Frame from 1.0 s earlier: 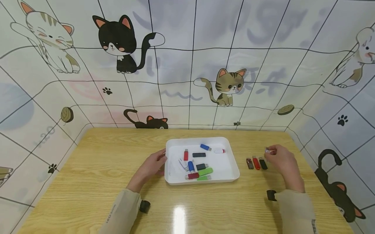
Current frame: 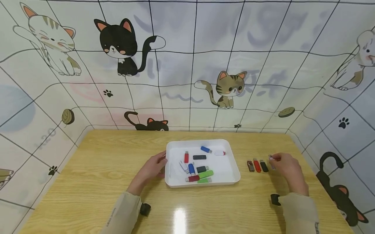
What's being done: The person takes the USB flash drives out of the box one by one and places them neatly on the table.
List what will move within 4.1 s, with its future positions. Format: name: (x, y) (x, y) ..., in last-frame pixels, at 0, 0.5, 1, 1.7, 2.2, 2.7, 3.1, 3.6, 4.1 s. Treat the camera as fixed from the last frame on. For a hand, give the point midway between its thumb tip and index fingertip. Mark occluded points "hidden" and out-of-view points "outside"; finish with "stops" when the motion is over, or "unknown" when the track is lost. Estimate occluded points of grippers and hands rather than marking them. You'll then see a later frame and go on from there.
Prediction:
right hand: (275, 159) (275, 160) (273, 162) (273, 163) (275, 159) (276, 146) (261, 143) (222, 153) (201, 164)

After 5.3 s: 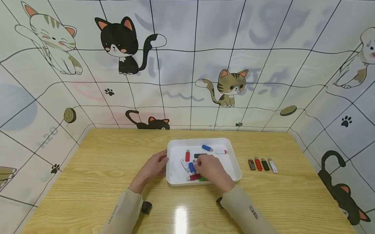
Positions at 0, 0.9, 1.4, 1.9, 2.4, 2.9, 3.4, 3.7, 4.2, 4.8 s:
white USB drive: (196, 163) (226, 146) (253, 142) (271, 141) (278, 148) (280, 154) (280, 158) (279, 161) (279, 164) (279, 165)
right hand: (199, 168) (227, 149) (254, 140) (272, 141) (279, 147) (283, 155) (284, 158) (283, 161) (283, 163) (283, 164)

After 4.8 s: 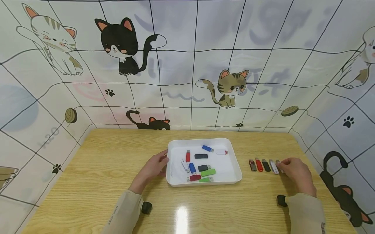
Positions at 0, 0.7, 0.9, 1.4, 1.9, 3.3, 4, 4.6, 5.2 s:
lime green capped USB drive: (208, 173) (208, 173) (208, 173) (208, 173) (208, 173) (205, 171) (204, 171) (205, 171) (211, 165)
right hand: (284, 165) (285, 163) (287, 156) (273, 144) (240, 149) (205, 173) (204, 174) (204, 175) (212, 167)

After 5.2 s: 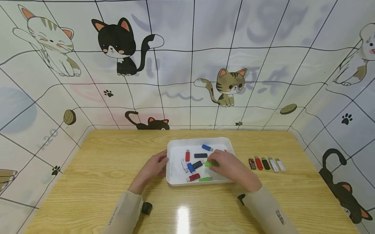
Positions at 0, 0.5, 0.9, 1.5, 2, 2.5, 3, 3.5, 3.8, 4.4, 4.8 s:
lime green capped USB drive: (211, 164) (231, 155) (245, 149) (268, 145) (283, 147) (288, 153) (290, 161) (286, 164) stops
right hand: (212, 166) (231, 157) (246, 151) (270, 146) (286, 148) (293, 154) (293, 158) (290, 161) (290, 162) (290, 162) (291, 157)

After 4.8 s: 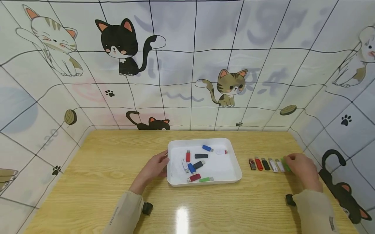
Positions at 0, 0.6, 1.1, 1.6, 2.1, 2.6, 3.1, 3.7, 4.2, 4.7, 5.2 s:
right hand: (291, 158) (258, 148) (240, 148) (236, 153) (236, 154) (236, 153) (236, 144) (206, 153) (201, 159) stops

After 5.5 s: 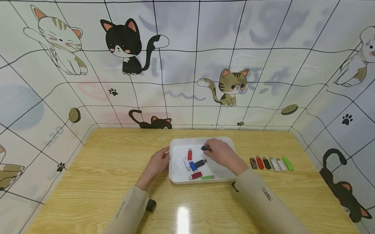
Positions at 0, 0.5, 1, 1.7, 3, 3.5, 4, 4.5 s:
black rectangular USB drive: (205, 148) (218, 145) (239, 148) (257, 170) (258, 179) (258, 179) hidden hidden
right hand: (207, 152) (220, 150) (241, 151) (260, 170) (254, 161) (220, 156) (207, 159) (202, 163)

